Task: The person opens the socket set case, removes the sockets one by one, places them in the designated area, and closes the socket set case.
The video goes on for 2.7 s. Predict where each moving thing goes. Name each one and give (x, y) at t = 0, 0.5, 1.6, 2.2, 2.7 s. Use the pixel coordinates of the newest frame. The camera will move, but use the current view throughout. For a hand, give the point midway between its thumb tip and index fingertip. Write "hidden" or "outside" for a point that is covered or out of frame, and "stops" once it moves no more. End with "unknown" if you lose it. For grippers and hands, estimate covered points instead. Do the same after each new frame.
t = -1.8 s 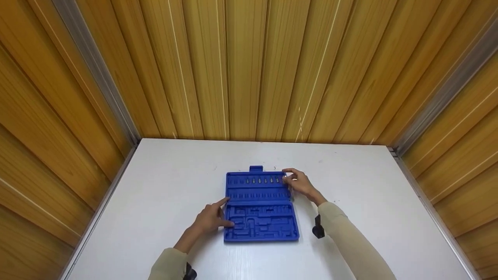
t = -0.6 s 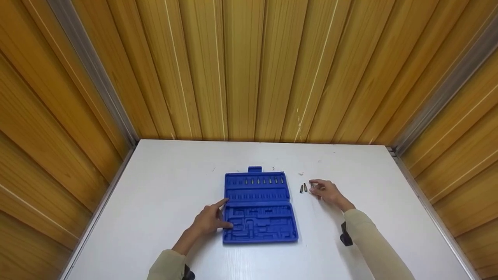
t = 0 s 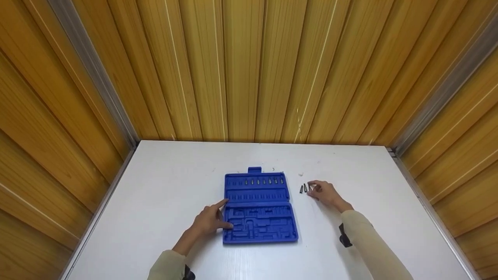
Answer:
right hand: (312, 191) (314, 189) (264, 181) (250, 182) (250, 181)

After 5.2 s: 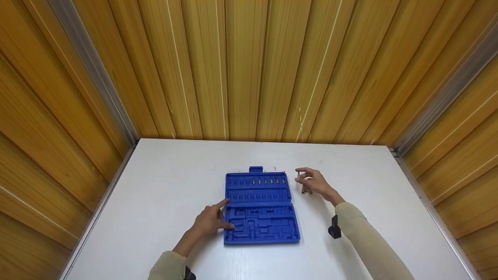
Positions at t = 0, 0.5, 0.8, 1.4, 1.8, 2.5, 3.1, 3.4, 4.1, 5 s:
small metal bit socket: (298, 174) (312, 179) (315, 184) (316, 189) stops
right hand: (300, 177) (315, 181) (318, 187) (319, 192) (319, 192) (318, 186) (293, 179) (277, 182) (255, 182) (252, 182)

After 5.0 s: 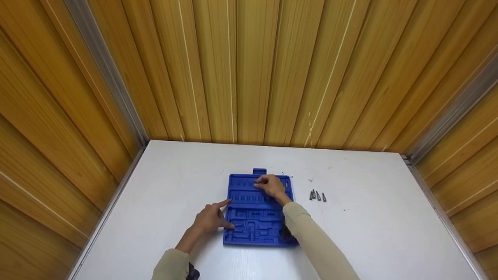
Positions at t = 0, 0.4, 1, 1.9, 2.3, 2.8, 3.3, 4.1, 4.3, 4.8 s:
small metal bit socket: (256, 183) (263, 181) (287, 177) (323, 181) (329, 186) (329, 195) stops
right hand: (259, 187) (266, 184) (290, 179) (324, 183) (331, 189) (333, 198) (331, 199) (336, 200) (338, 197) (319, 188)

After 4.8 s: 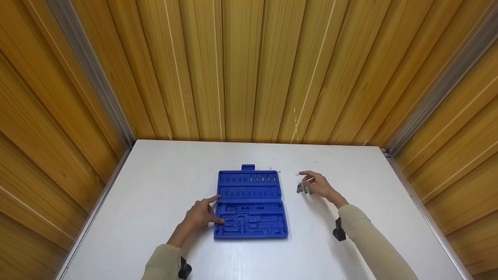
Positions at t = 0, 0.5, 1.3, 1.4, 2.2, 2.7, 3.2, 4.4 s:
small metal bit socket: (251, 179) (251, 179) (251, 178) (251, 177) (264, 175) (289, 168) (306, 169) (318, 181)
right hand: (305, 181) (273, 181) (254, 179) (255, 179) (267, 181) (291, 170) (307, 171) (320, 184)

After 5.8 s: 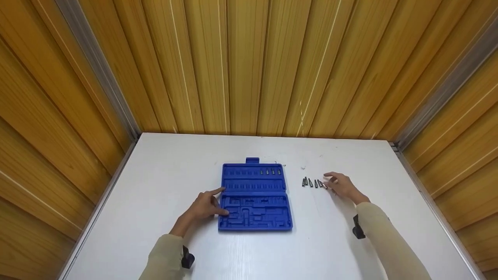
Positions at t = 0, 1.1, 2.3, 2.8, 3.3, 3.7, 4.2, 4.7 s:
small metal bit socket: (261, 173) (261, 173) (263, 170) (265, 169) (275, 163) (290, 161) (309, 163) (327, 169)
right hand: (328, 182) (273, 171) (266, 173) (268, 174) (278, 166) (293, 164) (312, 166) (329, 172)

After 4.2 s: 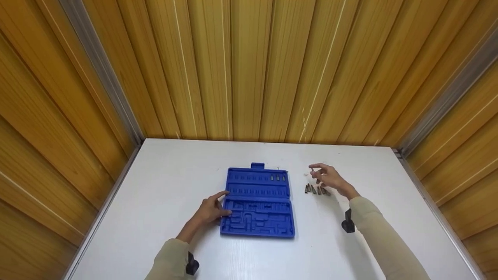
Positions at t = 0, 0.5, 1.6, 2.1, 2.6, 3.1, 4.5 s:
small metal bit socket: (312, 170) (329, 176) (331, 189) stops
right hand: (315, 173) (331, 179) (333, 193) (333, 189) (310, 179) (280, 179) (277, 182)

